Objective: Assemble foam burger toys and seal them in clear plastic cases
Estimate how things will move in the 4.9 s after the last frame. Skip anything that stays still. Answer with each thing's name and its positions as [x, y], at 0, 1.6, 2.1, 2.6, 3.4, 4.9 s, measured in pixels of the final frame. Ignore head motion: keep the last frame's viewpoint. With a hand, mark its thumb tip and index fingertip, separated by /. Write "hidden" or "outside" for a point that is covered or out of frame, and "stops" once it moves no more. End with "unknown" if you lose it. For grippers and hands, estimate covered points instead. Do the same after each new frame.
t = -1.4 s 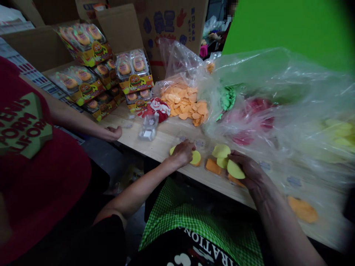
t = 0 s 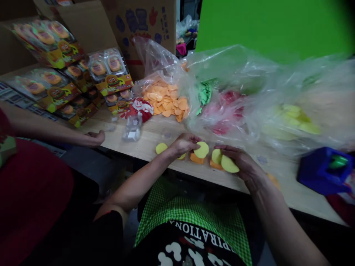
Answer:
yellow foam disc stack: [225, 161] [255, 164] hidden hidden [249, 168] [246, 168]
left hand: [201, 148]/[203, 144] [218, 165]/[229, 162] [205, 154]/[211, 152] [153, 117]/[152, 114] [213, 161]/[212, 161] [237, 154]/[238, 155]
right hand: [219, 153]/[216, 149] [254, 161]/[253, 152] unknown

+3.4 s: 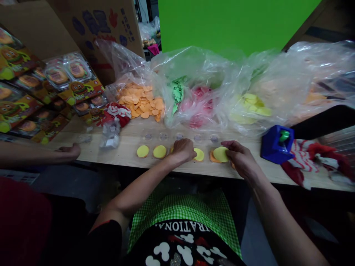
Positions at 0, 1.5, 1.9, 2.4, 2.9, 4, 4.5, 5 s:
yellow foam disc: hidden hidden [254, 138] [240, 163] stops
left hand: [192, 154]/[191, 154] [208, 144]/[210, 144] [254, 130]/[251, 131] [235, 153]/[239, 153] [239, 162]/[239, 161] [264, 97]/[260, 89] [201, 99]/[203, 95] [201, 112]/[199, 106]
right hand: [224, 153]/[222, 145] [257, 106]/[260, 103] [258, 133]/[263, 134] [256, 161]/[255, 159] [263, 179]/[243, 170] unknown

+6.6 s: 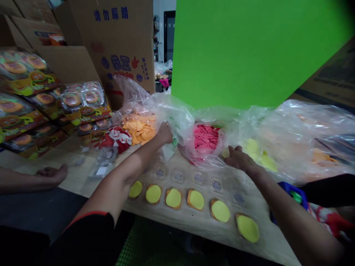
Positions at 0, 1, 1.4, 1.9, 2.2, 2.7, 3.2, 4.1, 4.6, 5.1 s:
bunch of pink foam slices: hidden hidden hidden hidden [210, 150] [206, 164] [188, 181] [189, 195] [184, 197] [170, 202]
pink foam slice: hidden hidden hidden hidden hidden [183, 146] [172, 162] [137, 189] [134, 189] [133, 187]
clear bag of pink slices: [205, 140] [200, 145] [204, 149] [205, 147] [206, 143] stops
clear bag of green foam lettuce: [173, 133] [181, 123] stops
left hand: [175, 138]/[177, 133] [177, 131]/[178, 134] [195, 149]/[196, 149] [197, 136]/[199, 140] [202, 142]/[203, 142] [181, 146]/[183, 143] [170, 157]/[167, 156] [128, 198]/[134, 196] [129, 207]/[143, 195] [139, 191]/[146, 183]

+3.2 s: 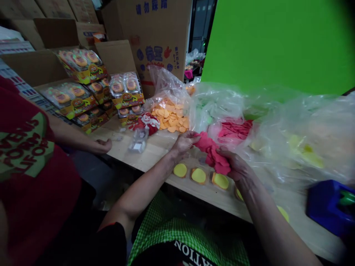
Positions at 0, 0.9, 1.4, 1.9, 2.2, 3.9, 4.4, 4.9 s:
bunch of pink foam slices: [217, 158] [217, 171] [212, 172] [199, 173] [198, 179] [214, 177] [207, 167] [224, 169]
pink foam slice: [202, 141] [166, 162] [165, 162] [163, 160] stops
left hand: [202, 135]/[198, 135] [160, 167]/[165, 166] [161, 174]/[172, 167] [172, 161]/[176, 156] [183, 161]/[185, 158] [190, 186]/[187, 166] [205, 163]/[201, 159] [202, 158]/[205, 154]
right hand: [216, 150]/[216, 147] [216, 166]/[215, 161] [211, 167]/[210, 163] [200, 170]/[200, 163] [193, 171]/[192, 168] [211, 166]/[208, 165] [207, 169]/[207, 157] [227, 174]/[226, 162]

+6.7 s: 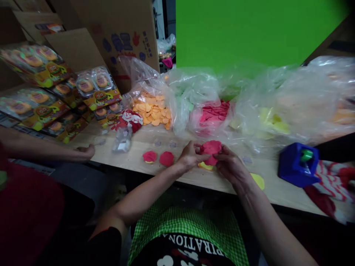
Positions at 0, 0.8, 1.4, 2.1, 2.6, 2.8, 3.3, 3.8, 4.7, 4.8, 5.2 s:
bunch of pink foam slices: [211, 151] [239, 156] [237, 162] [231, 164] [234, 164] [234, 165] [225, 176] [223, 175] [230, 183] [229, 185] [226, 184]
pink foam slice: hidden [210, 164] [208, 162] [209, 165] [216, 155] [210, 161] [204, 160] [205, 160] stops
left hand: [210, 156]/[201, 146] [203, 164]/[207, 167] [200, 171]/[210, 168] [209, 161]/[216, 163] [210, 153]/[212, 155] [202, 161]/[205, 165] [198, 155]/[204, 153] [200, 158]/[205, 149] [198, 159]/[204, 160] [202, 166]/[205, 167] [205, 164]/[203, 160]
right hand: [212, 155]/[213, 145] [242, 157]/[242, 150] [238, 162]/[238, 155] [232, 164]/[231, 158] [236, 165]/[237, 158] [236, 165]/[236, 158] [224, 173]/[218, 164] [222, 171]/[214, 163] [231, 179]/[220, 169] [227, 181]/[215, 172] [225, 181]/[210, 171]

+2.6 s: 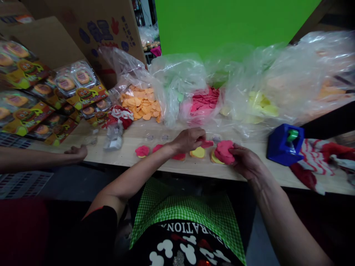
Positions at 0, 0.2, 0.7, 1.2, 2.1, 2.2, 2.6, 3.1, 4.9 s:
bunch of pink foam slices: [225, 151] [225, 153] [215, 164] [214, 163] [221, 170] [219, 171] [217, 171] [219, 152] hidden
pink foam slice: [206, 144] [201, 150] [196, 150] [197, 150] [199, 154] [200, 153] [198, 152] hidden [195, 150]
left hand: [201, 142]/[203, 144] [194, 151]/[197, 155] [190, 146]/[196, 143] [192, 148]/[197, 140] [190, 149]/[196, 150] [194, 156]/[197, 157] [197, 154]/[195, 150] [221, 158]/[221, 147] [212, 159]/[222, 162]
right hand: [227, 152]/[227, 145] [226, 152]/[226, 146] [215, 160]/[209, 152] [212, 159]/[205, 152] [221, 166]/[211, 158] [218, 168]/[207, 161] [216, 168]/[202, 160] [220, 150]/[221, 146] [256, 164]/[251, 160]

